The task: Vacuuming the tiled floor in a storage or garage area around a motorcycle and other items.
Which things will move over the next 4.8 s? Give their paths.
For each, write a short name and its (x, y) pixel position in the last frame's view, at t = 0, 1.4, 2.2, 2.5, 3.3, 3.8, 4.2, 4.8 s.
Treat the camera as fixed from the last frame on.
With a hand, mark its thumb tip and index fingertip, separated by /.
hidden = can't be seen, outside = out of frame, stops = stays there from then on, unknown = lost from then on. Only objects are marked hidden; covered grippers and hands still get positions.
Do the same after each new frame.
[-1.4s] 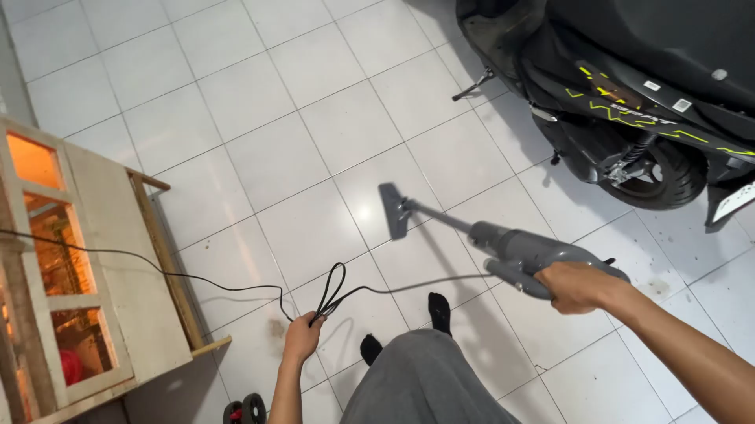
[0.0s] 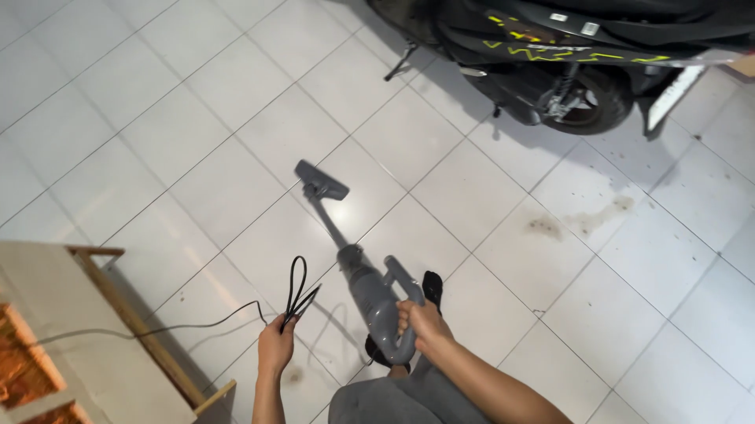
gray stick vacuum cleaner: (360, 277) (446, 90) (469, 119) (493, 144) (601, 248) (522, 236) (571, 189) (656, 198)
black power cord: (293, 304) (377, 192) (363, 200) (367, 203) (404, 212) (427, 217) (445, 201) (520, 193)
left hand: (291, 317)/(291, 315) (375, 198)/(375, 203) (358, 205)/(359, 210) (361, 210)/(364, 215) (398, 216)/(392, 222) (420, 221)/(418, 226) (441, 206)/(436, 210) (517, 195)/(510, 201)
right hand: (399, 303)/(401, 306) (438, 120)/(440, 121) (458, 135)/(461, 138) (482, 163)/(485, 164) (625, 301)/(631, 308) (540, 277)/(544, 281) (573, 216)/(576, 220) (643, 236)/(642, 231)

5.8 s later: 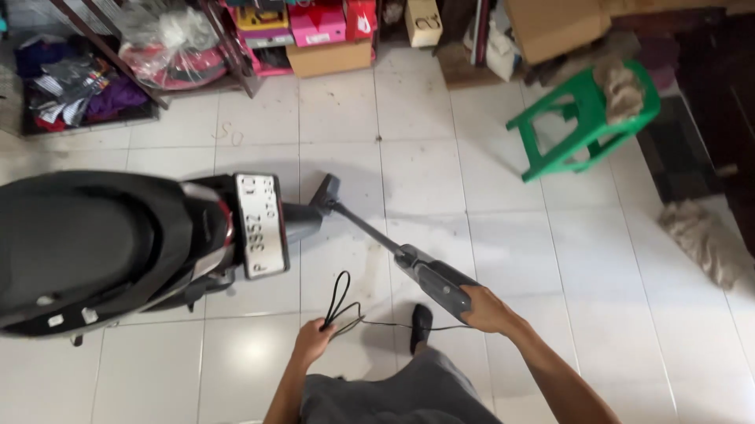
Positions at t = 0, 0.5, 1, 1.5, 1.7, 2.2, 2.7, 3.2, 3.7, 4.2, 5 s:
gray stick vacuum cleaner: (421, 269) (376, 144) (304, 100) (233, 92) (197, 102) (153, 110) (190, 99) (221, 112) (291, 118) (286, 97) (260, 65)
black power cord: (336, 312) (351, 243) (336, 161) (301, 157) (290, 168) (300, 192) (304, 196) (311, 212) (326, 193) (321, 185) (316, 174)
left hand: (337, 324)/(332, 327) (358, 251)/(350, 257) (339, 168)/(340, 175) (307, 163)/(309, 169) (297, 175)/(301, 181) (308, 195)/(312, 198) (308, 197)/(313, 199) (312, 204)/(314, 209) (328, 201)/(333, 205) (324, 194)/(330, 195) (320, 183)/(326, 184)
right hand: (466, 314)/(457, 295) (427, 149)/(414, 147) (344, 95)/(336, 97) (262, 92)/(260, 96) (222, 105)/(225, 108) (176, 112)/(180, 114) (214, 106)/(218, 107) (233, 121)/(236, 123) (314, 128)/(311, 128) (306, 112)/(308, 113) (286, 80)/(287, 78)

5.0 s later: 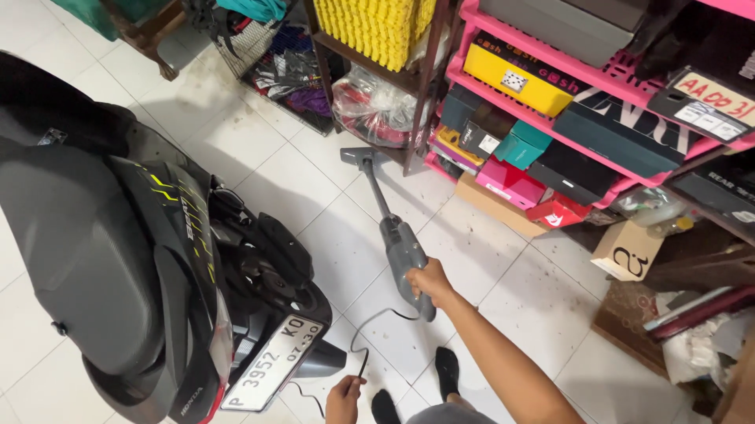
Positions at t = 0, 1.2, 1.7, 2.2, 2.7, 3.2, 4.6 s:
gray stick vacuum cleaner: (396, 239) (364, 231) (418, 265) (416, 343) (378, 315) (427, 289) (449, 293)
black power cord: (365, 359) (366, 392) (377, 406) (377, 386) (323, 390) (337, 379) (356, 354)
left hand: (358, 378)/(364, 380) (353, 396)/(359, 399) (371, 414)/(375, 417) (365, 397)/(370, 400) (320, 400)/(328, 402) (329, 391)/(337, 394) (331, 381)/(338, 383)
right hand: (407, 274)/(409, 273) (349, 267)/(353, 266) (431, 315)/(436, 317) (427, 392)/(430, 395) (381, 339)/(383, 350) (416, 315)/(422, 322) (444, 297)/(441, 304)

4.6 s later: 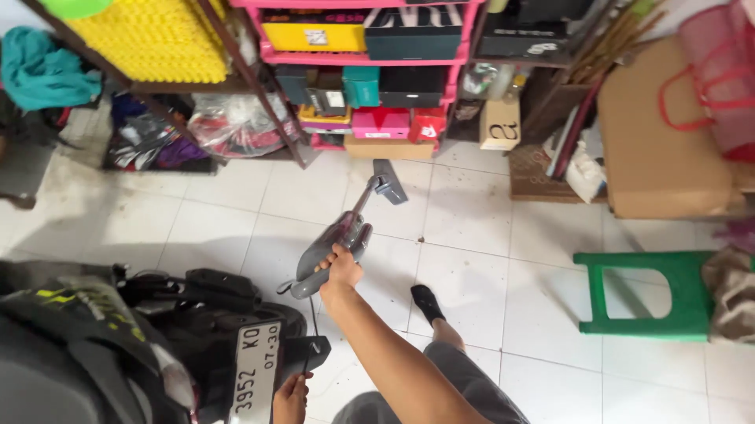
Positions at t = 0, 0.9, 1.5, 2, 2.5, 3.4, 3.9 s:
gray stick vacuum cleaner: (337, 239) (481, 233) (545, 227) (550, 225) (530, 235) (536, 286) (456, 292)
black power cord: (314, 339) (410, 313) (460, 306) (455, 317) (461, 321) (453, 357) (413, 393)
left hand: (303, 374)/(312, 372) (402, 326)/(409, 327) (452, 318)/(458, 321) (451, 326)/(456, 329) (458, 327)/(464, 334) (445, 373)/(451, 374) (409, 412)/(417, 410)
right hand: (336, 245)/(336, 251) (478, 250)/(478, 253) (539, 251)/(543, 257) (546, 265)/(551, 270) (525, 287)/(528, 290) (553, 343)/(562, 344) (473, 329)/(482, 331)

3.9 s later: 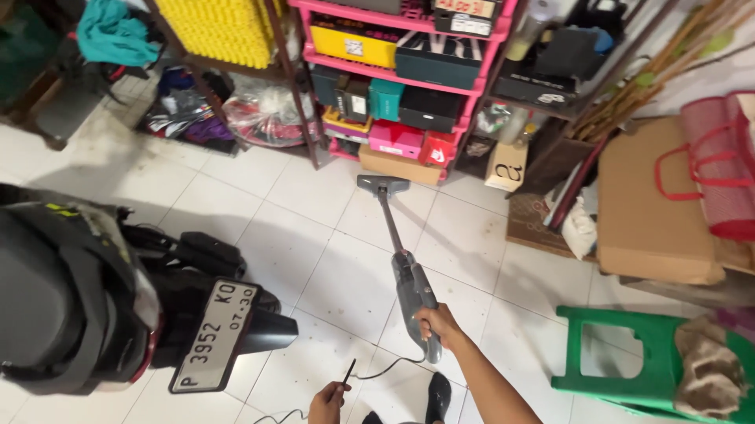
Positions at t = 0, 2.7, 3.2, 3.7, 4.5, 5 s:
gray stick vacuum cleaner: (408, 278) (448, 290) (530, 324) outside (595, 416) (561, 323)
black power cord: (350, 370) (348, 382) (384, 375) (436, 393) (470, 398) (465, 375)
left hand: (342, 386)/(349, 387) (341, 396)/(349, 397) (370, 386)/(376, 390) (422, 393)/(425, 399) (455, 398)/(458, 407) (452, 382)/(458, 389)
right hand: (416, 315)/(423, 317) (448, 309)/(447, 313) (544, 360)/(550, 368) outside outside (588, 352)/(591, 358)

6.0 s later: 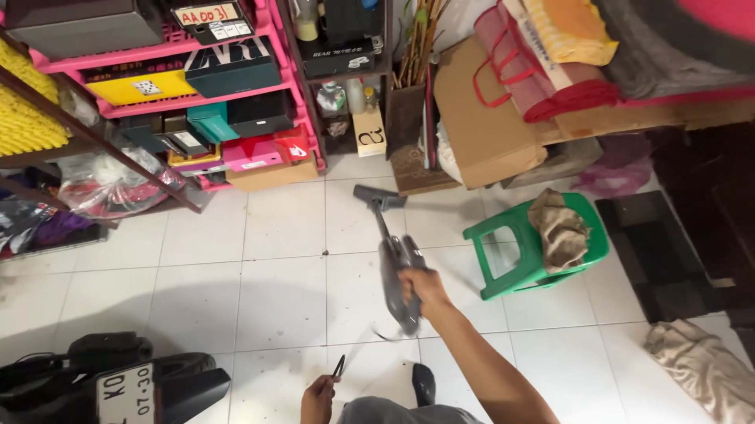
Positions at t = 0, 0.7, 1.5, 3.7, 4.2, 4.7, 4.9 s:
gray stick vacuum cleaner: (394, 260) (456, 293) (447, 265) (420, 222) (471, 288) (465, 351) (459, 331)
black power cord: (340, 365) (366, 365) (353, 369) hidden (370, 366) (384, 370) (371, 374)
left hand: (332, 375)/(341, 376) (353, 378)/(362, 380) (340, 387)/(350, 389) unknown
right hand: (401, 272)/(407, 279) (471, 340)/(477, 347) (459, 283)/(466, 288) (421, 235)/(425, 238) (486, 317)/(493, 322) (483, 381)/(489, 389) (480, 355)/(482, 360)

